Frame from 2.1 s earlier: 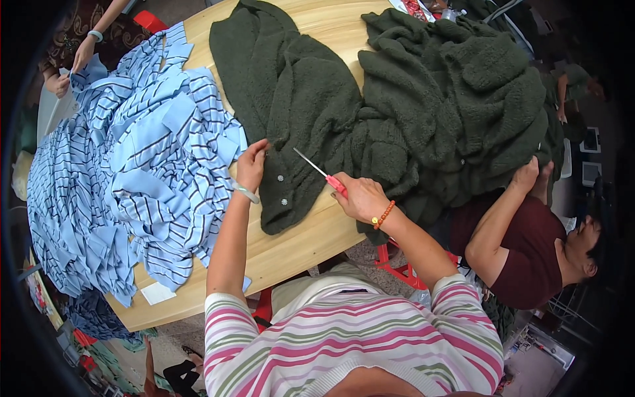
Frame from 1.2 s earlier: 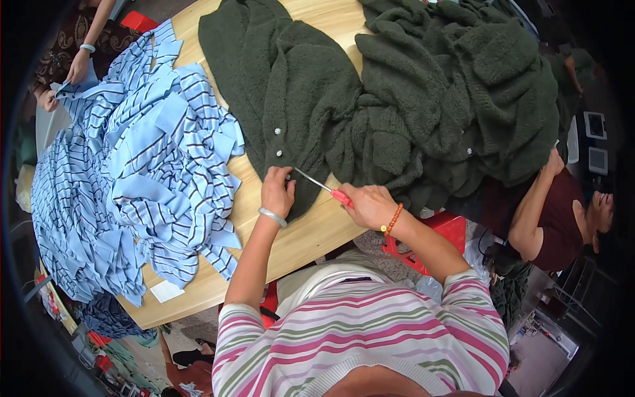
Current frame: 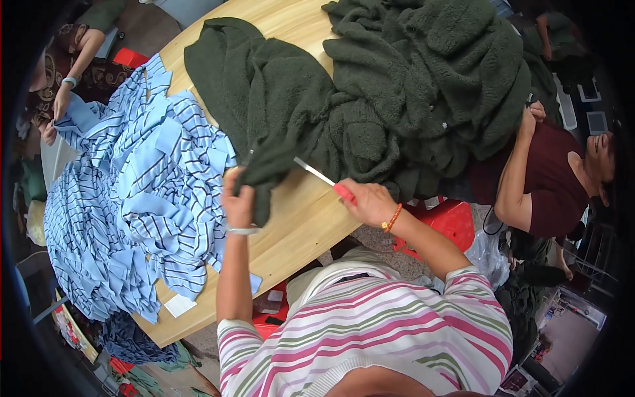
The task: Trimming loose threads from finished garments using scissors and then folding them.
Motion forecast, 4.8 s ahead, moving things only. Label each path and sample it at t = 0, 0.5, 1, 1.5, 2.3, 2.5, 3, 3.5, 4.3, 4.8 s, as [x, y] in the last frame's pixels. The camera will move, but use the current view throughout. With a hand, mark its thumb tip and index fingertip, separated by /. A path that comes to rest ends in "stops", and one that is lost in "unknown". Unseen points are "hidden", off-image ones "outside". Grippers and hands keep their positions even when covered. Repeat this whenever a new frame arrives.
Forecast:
red-handled thread trimming tool: [335, 187] [299, 205] outside [340, 136] [363, 171] [352, 188] [353, 196] [352, 202] [326, 219] [328, 212]
dark green buttoned cardigan: [260, 99] [204, 191] [111, 75] [232, 140] [221, 134] [222, 143] [229, 152] [228, 141] stops
left hand: [244, 189]/[239, 171] [141, 247]/[118, 152] unknown
right hand: [345, 201]/[345, 190] [312, 211]/[307, 198] [362, 12]/outside [347, 154]/[346, 135] [368, 186]/[366, 170] [360, 200]/[357, 186] [361, 208]/[358, 193] [362, 214]/[357, 200] [339, 230]/[340, 219] [340, 221]/[338, 209]

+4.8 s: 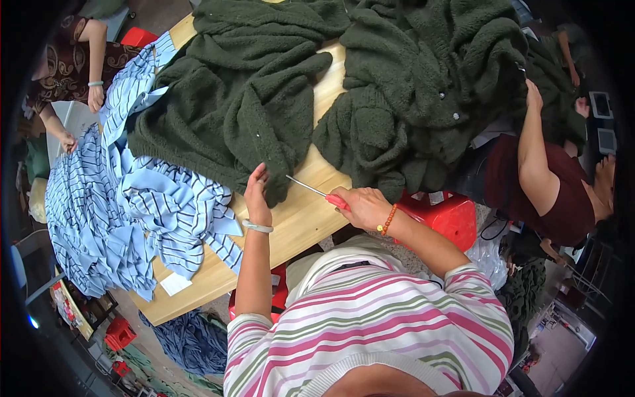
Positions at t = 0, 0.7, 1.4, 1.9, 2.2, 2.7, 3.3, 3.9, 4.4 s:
red-handled thread trimming tool: [328, 198] [318, 185] [313, 171] [308, 166] [307, 169] [325, 188] [324, 193] [306, 198] [291, 210]
left hand: [263, 180]/[260, 165] [274, 166]/[270, 160] [260, 133]/[260, 134] [265, 139]/[268, 141] [264, 140]/[267, 142] [276, 178]/[271, 173] [259, 180]/[256, 178] [222, 160]/[221, 158] [196, 158]/[198, 158]
right hand: [341, 208]/[339, 196] [330, 199]/[332, 190] [326, 184]/[327, 173] [321, 182]/[323, 174] [322, 180]/[326, 172] [336, 199]/[339, 192] [334, 207]/[333, 194] [317, 210]/[315, 197] [305, 220]/[302, 210]

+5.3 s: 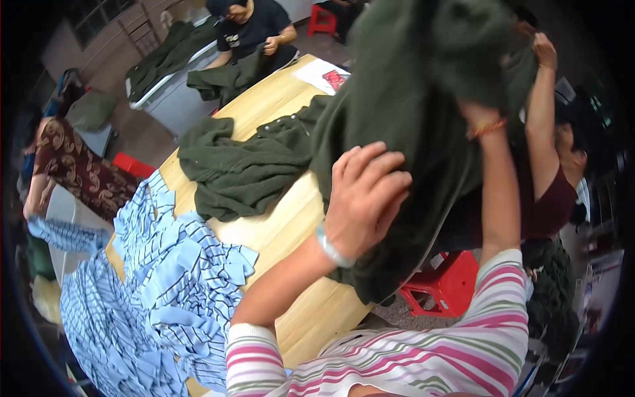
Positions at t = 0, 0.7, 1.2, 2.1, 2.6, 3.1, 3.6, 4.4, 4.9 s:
red-handled thread trimming tool: hidden [432, 146] [337, 282] [316, 305] [321, 296] [322, 283] [321, 270] [315, 271] [323, 292]
dark green buttoned cardigan: [407, 129] [412, 149] stops
dark green buttoned cardigan: [248, 164] [249, 197] [282, 285] [281, 284] [283, 280] [281, 276] stops
left hand: [395, 194]/[404, 178] [276, 250]/[278, 236] [273, 317]/[263, 310] [275, 280]/[273, 277] [274, 278]/[277, 273] [287, 270]/[284, 275] [280, 257]/[276, 255] [283, 261]/[280, 257] [282, 279]/[283, 278]
right hand: [451, 81]/[450, 57] [426, 159]/[423, 133] [349, 291]/[335, 273] [330, 313]/[326, 302] [334, 306]/[327, 292] [336, 290]/[335, 281] [334, 279]/[333, 269] [329, 279]/[330, 271] [338, 301]/[337, 293]

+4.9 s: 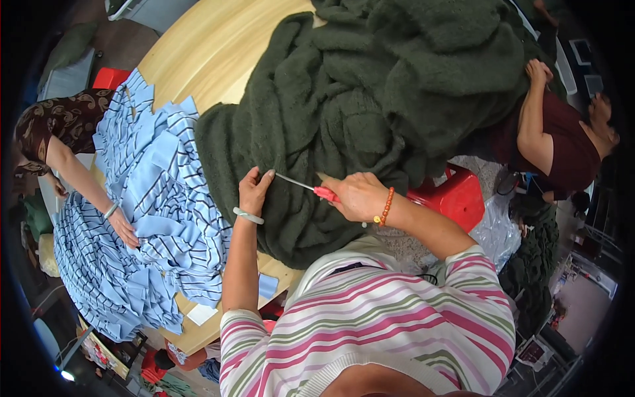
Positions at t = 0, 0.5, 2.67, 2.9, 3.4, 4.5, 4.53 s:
red-handled thread trimming tool: [316, 191] [358, 175] [380, 236] [376, 242] [370, 240] [376, 250] [375, 251]
dark green buttoned cardigan: [266, 169] [246, 157] [261, 163] stops
left hand: [271, 171]/[271, 169] [133, 188]/[132, 182] [338, 210]/[337, 200] [337, 213]/[338, 206] [333, 211]/[332, 210] [335, 223]/[335, 219] [335, 223]/[335, 220]
right hand: [334, 204]/[334, 193] [365, 192]/[364, 176] [386, 249]/[387, 236] [384, 254]/[386, 243] [379, 253]/[381, 245] [384, 262]/[385, 253] [384, 262]/[384, 253]

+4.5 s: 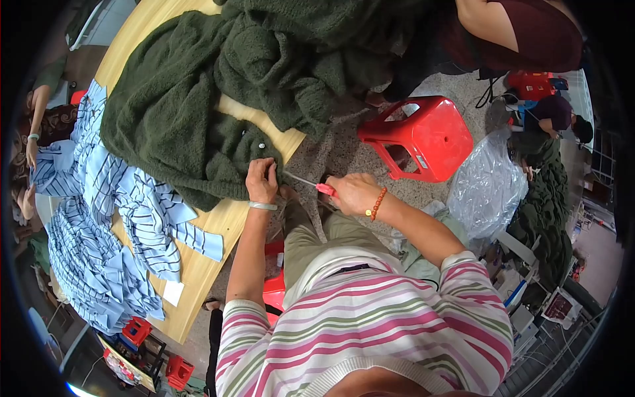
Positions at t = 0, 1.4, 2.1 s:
red-handled thread trimming tool: [319, 187] [326, 171] [334, 182]
left hand: [273, 164]/[271, 160] [269, 191]/[265, 172] [279, 189]/[268, 167]
right hand: [332, 198]/[333, 188] [337, 185]/[338, 172] [346, 194]/[345, 182]

